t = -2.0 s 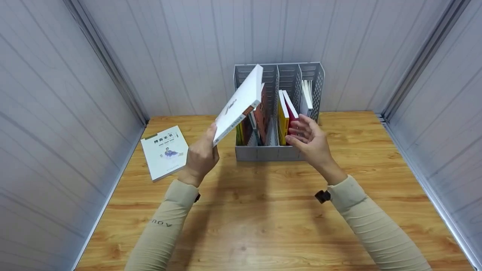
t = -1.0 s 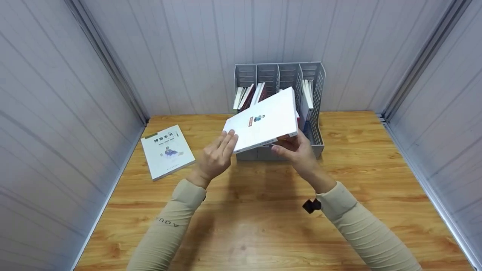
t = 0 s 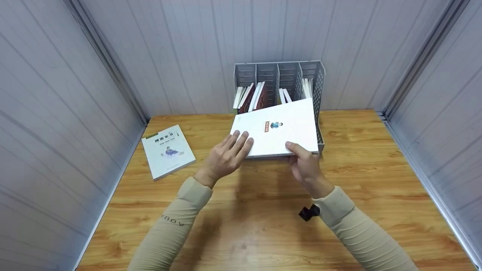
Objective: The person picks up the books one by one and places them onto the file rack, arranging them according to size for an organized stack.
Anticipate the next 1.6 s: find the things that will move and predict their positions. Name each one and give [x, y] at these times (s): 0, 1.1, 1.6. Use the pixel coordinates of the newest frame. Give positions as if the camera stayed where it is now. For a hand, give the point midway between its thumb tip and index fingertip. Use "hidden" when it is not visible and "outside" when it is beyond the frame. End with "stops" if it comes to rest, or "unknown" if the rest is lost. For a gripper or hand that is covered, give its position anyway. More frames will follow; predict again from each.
white book with small cartoon figure and orange label on the back: [276, 129] [293, 117] [312, 109]
left hand: [246, 142] [239, 129] [236, 129]
right hand: [287, 134] [310, 126] [325, 122]

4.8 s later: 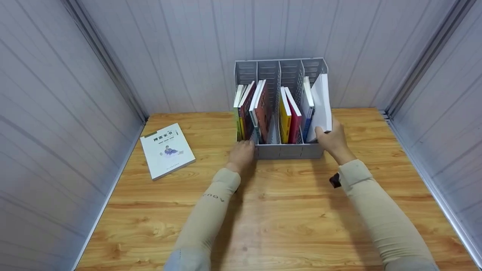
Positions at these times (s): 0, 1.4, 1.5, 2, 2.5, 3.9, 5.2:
left hand: [251, 145] [252, 146] [252, 146] [251, 146] [251, 146] [212, 136] [158, 158]
right hand: [317, 120] [306, 114] [306, 113] [305, 118] [306, 117] [310, 131] [297, 144]

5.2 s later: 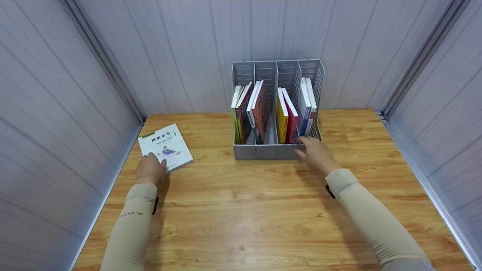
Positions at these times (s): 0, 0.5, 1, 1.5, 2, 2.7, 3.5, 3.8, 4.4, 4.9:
pale book with black Chinese title and seated purple figure: [165, 151] [165, 151] [165, 149] [165, 149] [168, 150] [171, 149] [179, 145] [181, 141] [183, 135] [186, 129]
left hand: [155, 159] [156, 167] [159, 164] [159, 162] [160, 165] [166, 164] [163, 156] [167, 150] [169, 146] [175, 142]

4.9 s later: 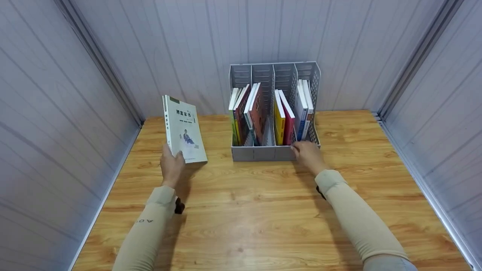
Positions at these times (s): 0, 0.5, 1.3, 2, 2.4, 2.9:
pale book with black Chinese title and seated purple figure: [184, 131] [185, 124] [187, 114] [201, 110] [209, 108] [222, 107]
left hand: [173, 145] [175, 142] [176, 137] [185, 135] [189, 134] [194, 132]
right hand: [288, 147] [289, 146] [289, 146] [289, 146] [291, 145] [290, 136]

